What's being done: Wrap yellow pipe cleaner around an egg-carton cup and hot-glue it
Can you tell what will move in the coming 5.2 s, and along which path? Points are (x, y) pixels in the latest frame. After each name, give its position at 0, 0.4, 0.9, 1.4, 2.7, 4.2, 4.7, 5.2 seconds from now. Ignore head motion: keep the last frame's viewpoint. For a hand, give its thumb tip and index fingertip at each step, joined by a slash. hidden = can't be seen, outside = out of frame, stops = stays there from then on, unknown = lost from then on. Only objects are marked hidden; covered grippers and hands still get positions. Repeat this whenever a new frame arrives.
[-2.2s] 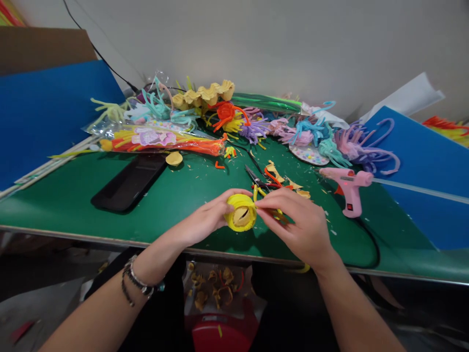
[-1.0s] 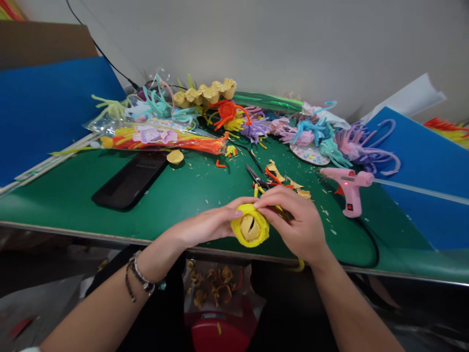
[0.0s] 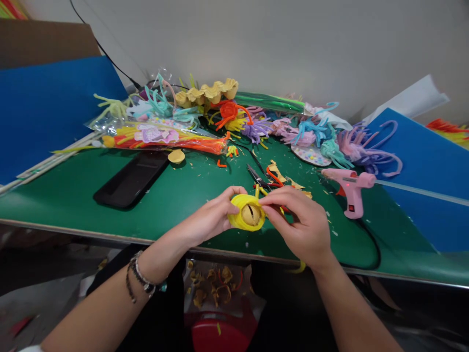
left hand: (242, 212)/(245, 197) (238, 214)/(252, 196) (242, 209)/(252, 196) (243, 225)/(251, 190) (243, 194)/(266, 198) (241, 222)/(244, 200) (244, 217)/(242, 203) (252, 231)/(249, 195)

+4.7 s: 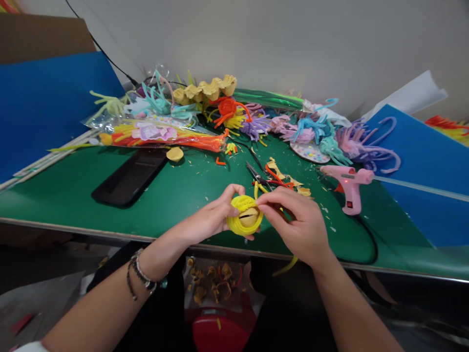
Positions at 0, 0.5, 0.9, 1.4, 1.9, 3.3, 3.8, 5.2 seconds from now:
egg-carton cup wrapped in yellow pipe cleaner: (245, 215) (246, 213) (247, 213) (253, 224) (248, 218) (240, 197) (255, 197) (246, 204)
left hand: (243, 213)/(241, 199) (250, 226)/(248, 192) (250, 227)/(251, 193) (252, 204)/(263, 208) (248, 213)/(259, 207) (230, 182)/(245, 182) (225, 180)/(222, 181) (242, 194)/(255, 190)
right hand: (259, 204)/(256, 210) (264, 202)/(257, 202) (266, 203)/(257, 203) (264, 203)/(255, 208) (262, 205)/(254, 205) (243, 220)/(252, 179) (249, 210)/(261, 175) (244, 220)/(244, 191)

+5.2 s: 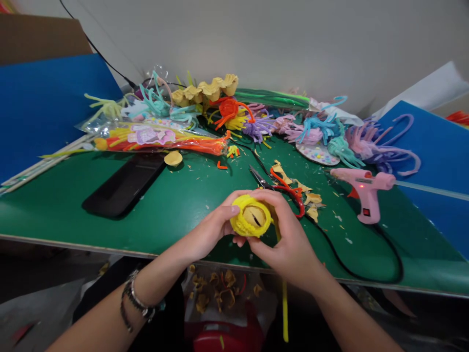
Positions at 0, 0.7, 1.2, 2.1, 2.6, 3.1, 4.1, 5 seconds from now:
egg-carton cup wrapped in yellow pipe cleaner: (251, 216) (244, 209) (240, 204) (244, 207) (251, 215) (250, 226) (245, 212) (241, 211)
left hand: (245, 206)/(260, 199) (238, 206)/(246, 193) (235, 206)/(242, 189) (242, 207)/(248, 195) (245, 206)/(262, 205) (249, 222)/(264, 219) (243, 211)/(244, 198) (239, 207)/(238, 194)
right hand: (248, 234)/(248, 202) (255, 223)/(252, 197) (272, 210)/(251, 205) (268, 210)/(253, 197) (248, 229)/(245, 197) (252, 243)/(240, 203) (265, 210)/(252, 210) (260, 214)/(245, 213)

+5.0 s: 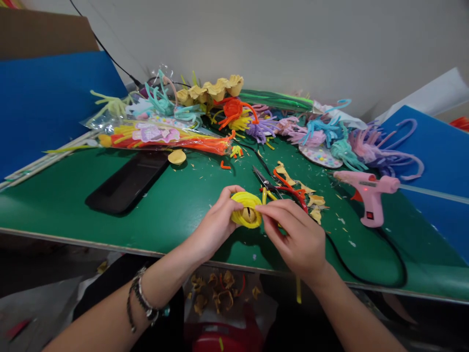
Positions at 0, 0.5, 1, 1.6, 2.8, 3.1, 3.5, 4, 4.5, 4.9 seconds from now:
egg-carton cup wrapped in yellow pipe cleaner: (246, 210) (247, 210) (246, 205) (252, 205) (249, 202) (243, 197) (238, 194) (236, 193) (237, 195) (248, 203)
left hand: (245, 207)/(243, 194) (245, 206)/(242, 192) (241, 200)/(243, 185) (265, 222)/(252, 185) (260, 216)/(251, 187) (253, 207)/(244, 183) (248, 202)/(241, 180) (244, 199)/(237, 181) (246, 201)/(238, 181) (257, 214)/(251, 191)
right hand: (266, 214)/(251, 212) (266, 214)/(253, 213) (260, 217)/(252, 206) (265, 214)/(260, 203) (276, 210)/(265, 197) (284, 203)/(283, 200) (309, 193)/(313, 201) (325, 190)/(322, 198) (318, 206)/(312, 236) (283, 207)/(280, 203)

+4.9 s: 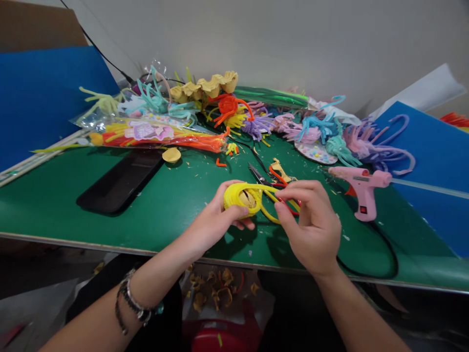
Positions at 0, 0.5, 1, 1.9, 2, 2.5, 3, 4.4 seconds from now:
egg-carton cup wrapped in yellow pipe cleaner: (243, 199) (248, 206) (251, 213) (252, 218) (251, 223) (251, 219) (251, 215) (249, 210)
left hand: (252, 210)/(246, 188) (259, 221)/(253, 192) (260, 232)/(261, 196) (249, 207)/(250, 200) (250, 210)/(258, 203) (253, 219)/(259, 200) (250, 219)/(256, 197) (248, 212)/(253, 192)
right hand: (277, 202)/(273, 199) (262, 212)/(258, 194) (265, 218)/(265, 204) (243, 239)/(244, 198) (247, 241)/(242, 202) (252, 238)/(253, 194) (249, 233)/(254, 199) (276, 220)/(265, 220)

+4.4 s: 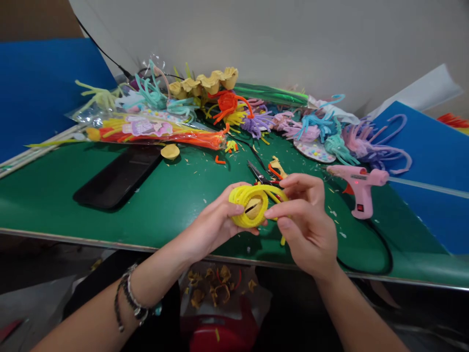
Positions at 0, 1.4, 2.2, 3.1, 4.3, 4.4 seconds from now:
egg-carton cup wrapped in yellow pipe cleaner: (248, 206) (232, 192) (247, 206) (248, 211) (246, 201) (245, 198)
left hand: (247, 209)/(252, 189) (224, 181)/(249, 187) (238, 180)/(259, 185) (229, 188)/(252, 180) (229, 179)/(253, 186) (228, 182)/(254, 188)
right hand: (274, 216)/(263, 216) (281, 213)/(271, 235) (247, 222)/(254, 184) (248, 229)/(266, 192) (247, 219)/(257, 189) (248, 215)/(255, 188)

